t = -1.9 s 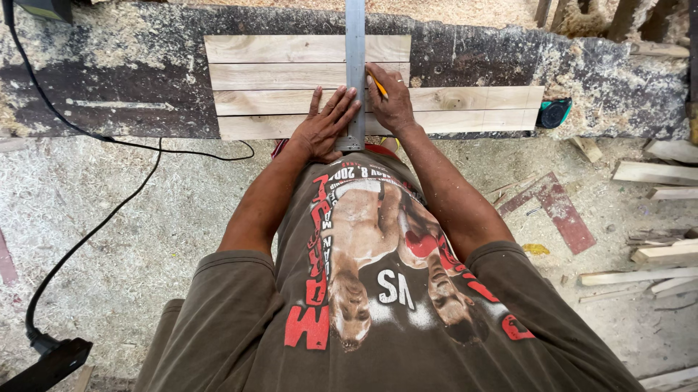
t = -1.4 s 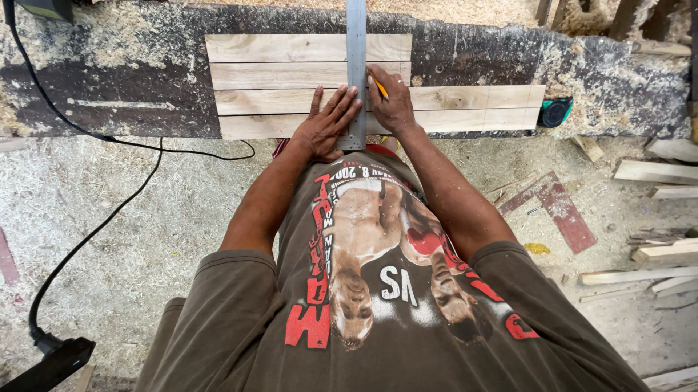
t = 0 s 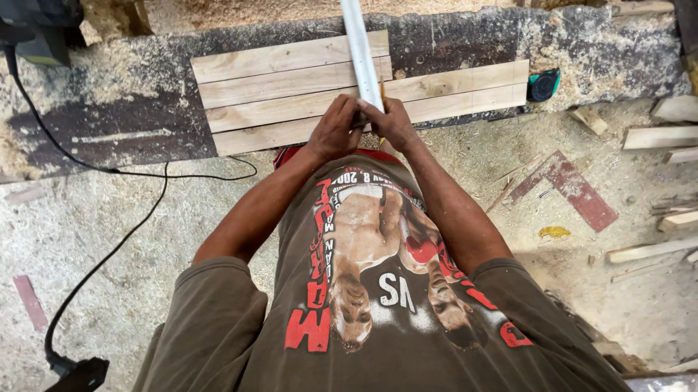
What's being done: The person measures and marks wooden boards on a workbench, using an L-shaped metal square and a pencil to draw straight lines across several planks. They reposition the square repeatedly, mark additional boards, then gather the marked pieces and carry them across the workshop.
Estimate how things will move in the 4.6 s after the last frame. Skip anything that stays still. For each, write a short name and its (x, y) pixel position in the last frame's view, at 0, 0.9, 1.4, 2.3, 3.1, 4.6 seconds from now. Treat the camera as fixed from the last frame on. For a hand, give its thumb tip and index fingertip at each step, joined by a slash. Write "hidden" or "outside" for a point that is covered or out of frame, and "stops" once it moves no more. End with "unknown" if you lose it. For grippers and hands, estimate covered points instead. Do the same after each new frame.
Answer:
L-shaped metal square: (361, 57) (602, 107) (622, 70) (609, 54) stops
yellow pencil: (383, 93) (593, 129) (610, 94) (389, 60) (377, 64) (399, 63)
left hand: (358, 130)/(359, 109) (524, 133)/(539, 102) (537, 97)/(537, 72) (329, 68)/(311, 52) (329, 40)/(310, 51) (318, 45)/(308, 54)
right hand: (369, 98)/(366, 111) (581, 115)/(572, 114) (601, 77)/(595, 86) (381, 63)/(380, 59) (358, 63)/(361, 56) (383, 50)/(384, 45)

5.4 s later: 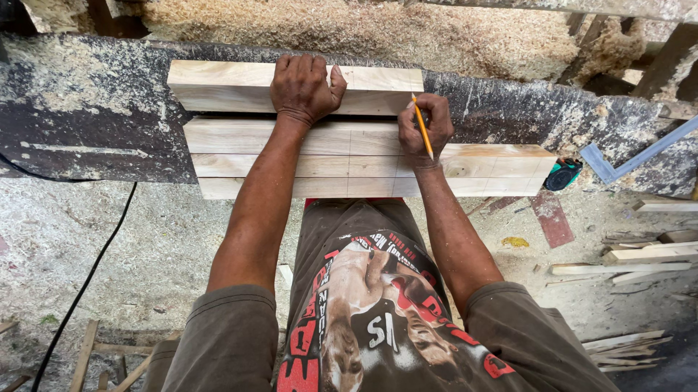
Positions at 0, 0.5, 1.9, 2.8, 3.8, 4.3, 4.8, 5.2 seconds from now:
yellow pencil: (422, 127) (425, 128) (366, 41) (465, 74) (459, 108) stops
short wooden board: (296, 86) (296, 87) (282, 106) (296, 104) (301, 92) stops
short wooden board: (298, 137) (298, 137) (298, 137) (298, 137) (298, 132) (296, 125) (296, 123) (294, 114)
left hand: (333, 68)/(318, 70) (332, 68)/(319, 69) (344, 92)/(327, 76) (352, 108)/(322, 81) (355, 142)/(325, 102) (346, 134)/(326, 96) (337, 128)/(335, 91) (312, 114)/(322, 87)
right hand: (412, 106)/(419, 105) (414, 105)/(420, 105) (357, 84)/(355, 81) (427, 91)/(433, 89) (418, 110)/(423, 108) (415, 107)/(420, 108) (419, 101)/(425, 100) (419, 98)/(426, 96)

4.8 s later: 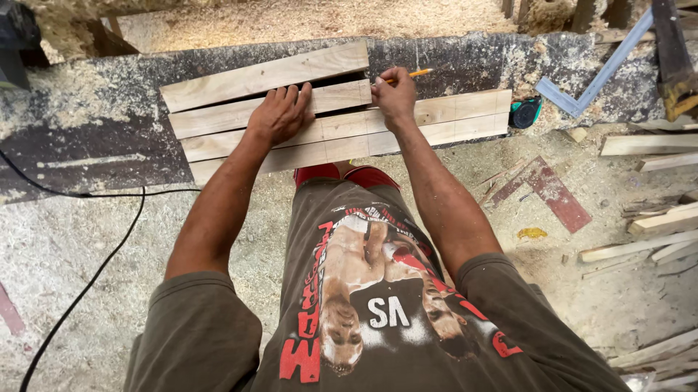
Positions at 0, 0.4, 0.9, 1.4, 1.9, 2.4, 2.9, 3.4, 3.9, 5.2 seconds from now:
yellow pencil: (412, 74) (410, 72) (425, 59) (401, 96) (464, 135) (463, 151) (458, 153) (413, 176) (437, 106) (445, 95)
short wooden board: (272, 109) (270, 105) (280, 113) (288, 128) (376, 123) (386, 132) (389, 135) (389, 134) (323, 128) (319, 123)
left hand: (311, 115)/(303, 83) (288, 109)/(292, 84) (306, 109)/(306, 102) (318, 128)/(317, 120) (366, 145)/(364, 122) (364, 162)/(372, 116) (366, 165)/(376, 119) (363, 168)/(374, 122) (340, 139)/(363, 121) (339, 130)/(354, 110)
right hand: (376, 73)/(380, 71) (374, 69)/(379, 66) (378, 73)/(383, 73) (382, 109)/(402, 79) (441, 107)/(442, 109) (452, 117)/(456, 121) (448, 119)/(451, 124) (403, 144)/(406, 148) (401, 120)/(404, 119) (408, 121)/(413, 119)

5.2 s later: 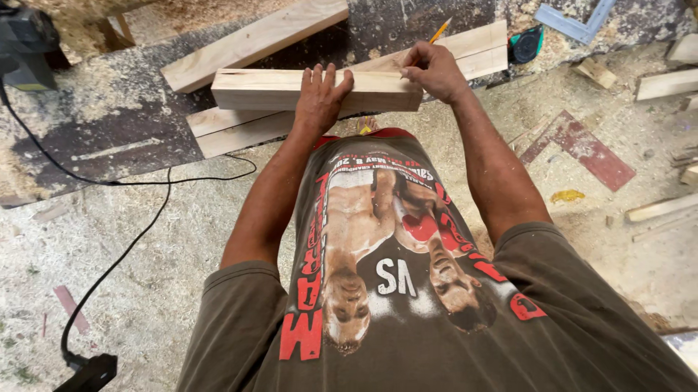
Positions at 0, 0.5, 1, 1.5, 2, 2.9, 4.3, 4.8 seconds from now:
yellow pencil: (436, 36) (441, 41) (437, 45) (435, 53) (434, 55) (479, 80) (430, 94) (388, 153)
short wooden board: (316, 89) (317, 90) (316, 91) (313, 91) (315, 90) (281, 62) stops
left hand: (336, 92)/(348, 70) (337, 103)/(347, 71) (348, 100)/(354, 69) (348, 101)/(355, 71) (348, 102)/(356, 70) (303, 69)/(305, 35) (323, 137)/(313, 80) (300, 151)/(293, 91)
right hand: (402, 71)/(407, 68) (414, 82)/(417, 78) (411, 87)/(415, 83) (409, 95)/(414, 91) (409, 94)/(414, 91) (440, 87)/(445, 85) (401, 92)/(407, 90) (372, 115)/(378, 119)

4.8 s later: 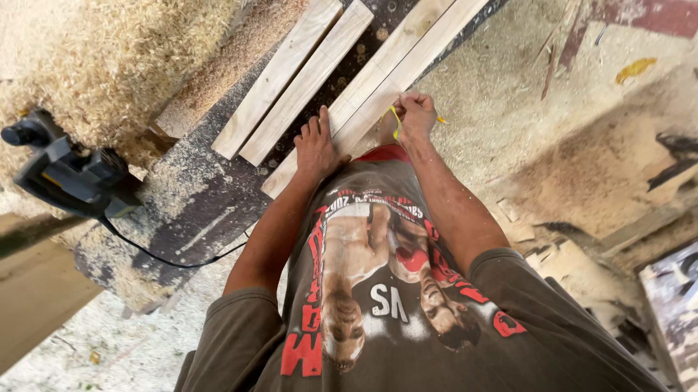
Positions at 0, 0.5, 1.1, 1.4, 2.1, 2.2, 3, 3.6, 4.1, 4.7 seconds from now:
yellow pencil: (434, 118) (436, 117) (421, 131) (375, 38) (316, 57) (327, 44) outside (377, 24) (369, 22) outside
long wooden board: (370, 78) (370, 78) (370, 78) (370, 78) (370, 78) (370, 78) (370, 78) (368, 74) (362, 68) (328, 31)
left hand: (349, 157)/(320, 106) (348, 160)/(321, 104) (349, 160)/(323, 107) (358, 142)/(327, 101) (362, 132)/(323, 101) (361, 134)/(322, 101) (308, 129)/(278, 141) (351, 111)/(317, 108) (348, 111)/(312, 110) (312, 78)/(271, 80)
right hand: (402, 89)/(410, 90) (407, 82)/(415, 85) (380, 114)/(385, 112) (358, 79)/(360, 72) (341, 87)/(336, 85) (352, 75)/(348, 73) (392, 14)/(385, 19) (396, 70)/(383, 40) (397, 66)/(385, 33) (361, 24)/outside

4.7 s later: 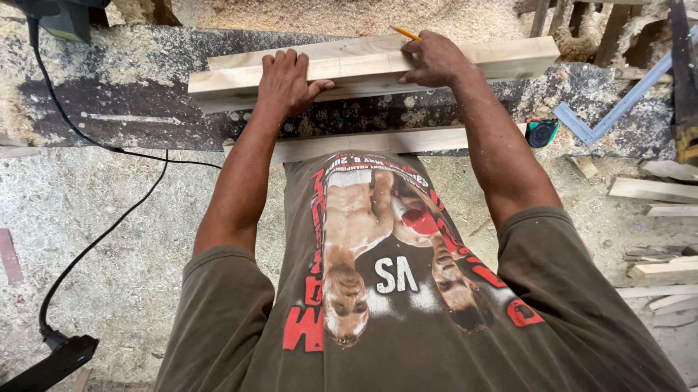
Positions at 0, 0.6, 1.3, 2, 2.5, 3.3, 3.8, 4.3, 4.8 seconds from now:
yellow pencil: (408, 35) (389, 65) (370, 83) (372, 82) (378, 81) (416, 79) (416, 78) (441, 72) (420, 83)
long wooden board: (374, 70) (367, 68) (365, 69) (366, 69) (367, 67) (376, 66) (378, 64) (379, 60) (307, 69)
left hand: (334, 88)/(303, 59) (326, 83)/(320, 55) (324, 91)/(322, 56) (328, 99)/(323, 57) (328, 103)/(322, 58) (321, 104)/(315, 61) (320, 102)/(314, 61) (319, 104)/(309, 56) (268, 112)/(247, 62)
right hand: (399, 85)/(410, 60) (375, 52)/(371, 65) (349, 74)/(356, 69) (350, 72)/(357, 69) (358, 72)/(364, 70) (393, 65)/(400, 66) (392, 65)/(401, 65) (419, 53)/(422, 52) (399, 82)/(413, 52)

